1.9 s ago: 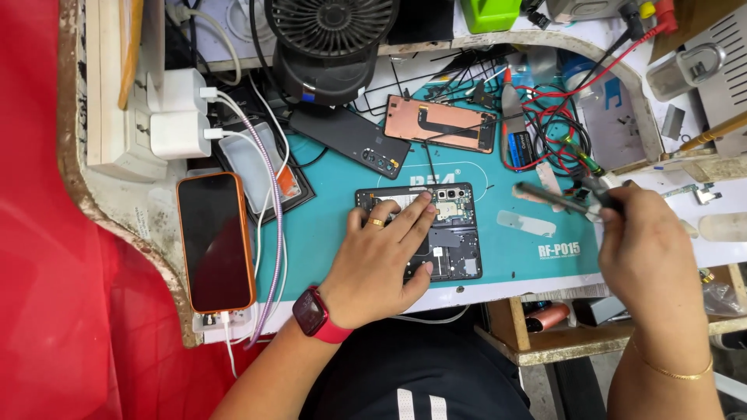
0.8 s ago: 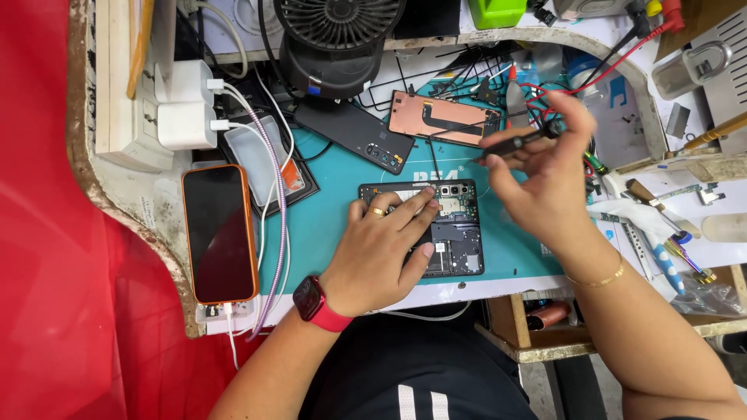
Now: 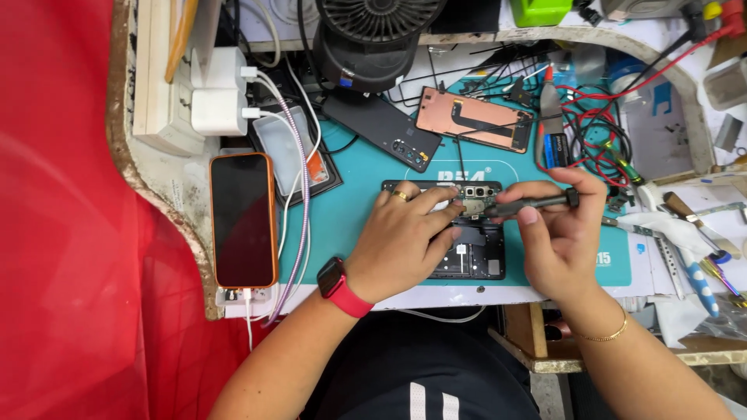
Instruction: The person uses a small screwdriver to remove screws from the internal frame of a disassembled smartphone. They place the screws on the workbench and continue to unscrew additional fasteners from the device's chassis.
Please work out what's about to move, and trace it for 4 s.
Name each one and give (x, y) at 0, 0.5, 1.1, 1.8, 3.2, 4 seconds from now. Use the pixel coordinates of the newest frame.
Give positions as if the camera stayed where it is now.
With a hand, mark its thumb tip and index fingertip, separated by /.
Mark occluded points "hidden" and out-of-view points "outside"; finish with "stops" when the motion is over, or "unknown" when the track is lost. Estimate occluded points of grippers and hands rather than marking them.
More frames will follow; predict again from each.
small black screwdriver: (528, 205) (510, 208) (510, 206) (513, 209) (504, 208) (497, 209)
right hand: (528, 209)/(556, 172) (515, 212)/(534, 184) (512, 210)/(531, 180) (513, 215)/(535, 185) (490, 215)/(507, 196) (481, 217)/(504, 199)

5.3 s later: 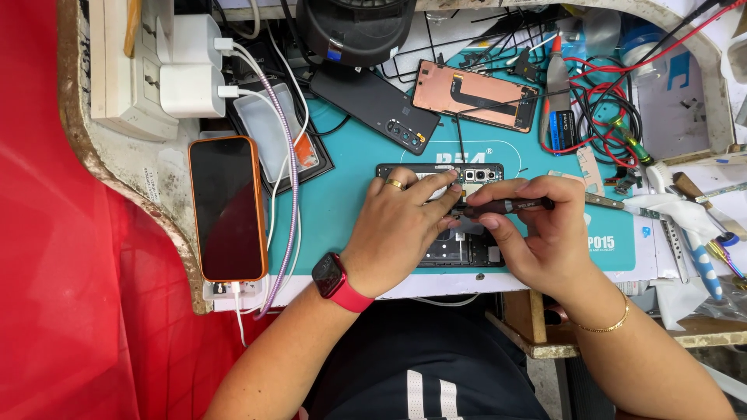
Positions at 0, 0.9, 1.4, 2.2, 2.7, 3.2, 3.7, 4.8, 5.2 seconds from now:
small black screwdriver: (509, 207) (513, 204) (495, 201) (473, 195) (477, 195) (475, 193) (487, 194) (487, 185) (489, 186)
left hand: (454, 217)/(457, 195) (454, 218)/(455, 194) (439, 221)/(438, 211) (441, 235)/(443, 208) (448, 234)/(448, 208) (446, 234)/(446, 208) (446, 235)/(447, 208) (445, 234)/(446, 209) (418, 195)/(416, 171)
right hand: (488, 216)/(523, 192) (489, 214)/(528, 190) (480, 205)/(506, 187) (480, 202)/(466, 182) (479, 205)/(468, 181) (473, 204)/(469, 180) (470, 203)/(485, 162) (468, 198)/(508, 204) (471, 199)/(492, 202)

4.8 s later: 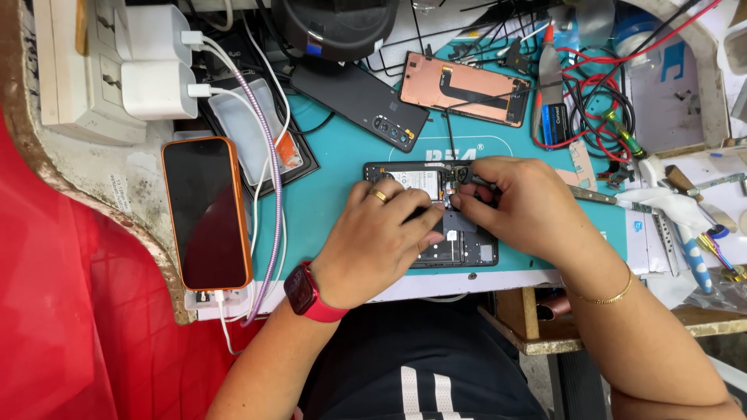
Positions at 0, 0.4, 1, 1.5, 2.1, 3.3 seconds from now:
small black screwdriver: (481, 182) (482, 183) (488, 202) (471, 202) (486, 194) (446, 200)
left hand: (439, 234)/(439, 208) (410, 195)/(407, 169) (416, 204)/(409, 182) (416, 205)/(411, 183) (411, 195)/(399, 175) (386, 184)/(382, 160)
right hand: (461, 196)/(503, 202) (464, 196)/(486, 199) (486, 212)/(509, 191) (473, 212)/(494, 195) (488, 199)/(513, 180) (436, 208)/(437, 182)

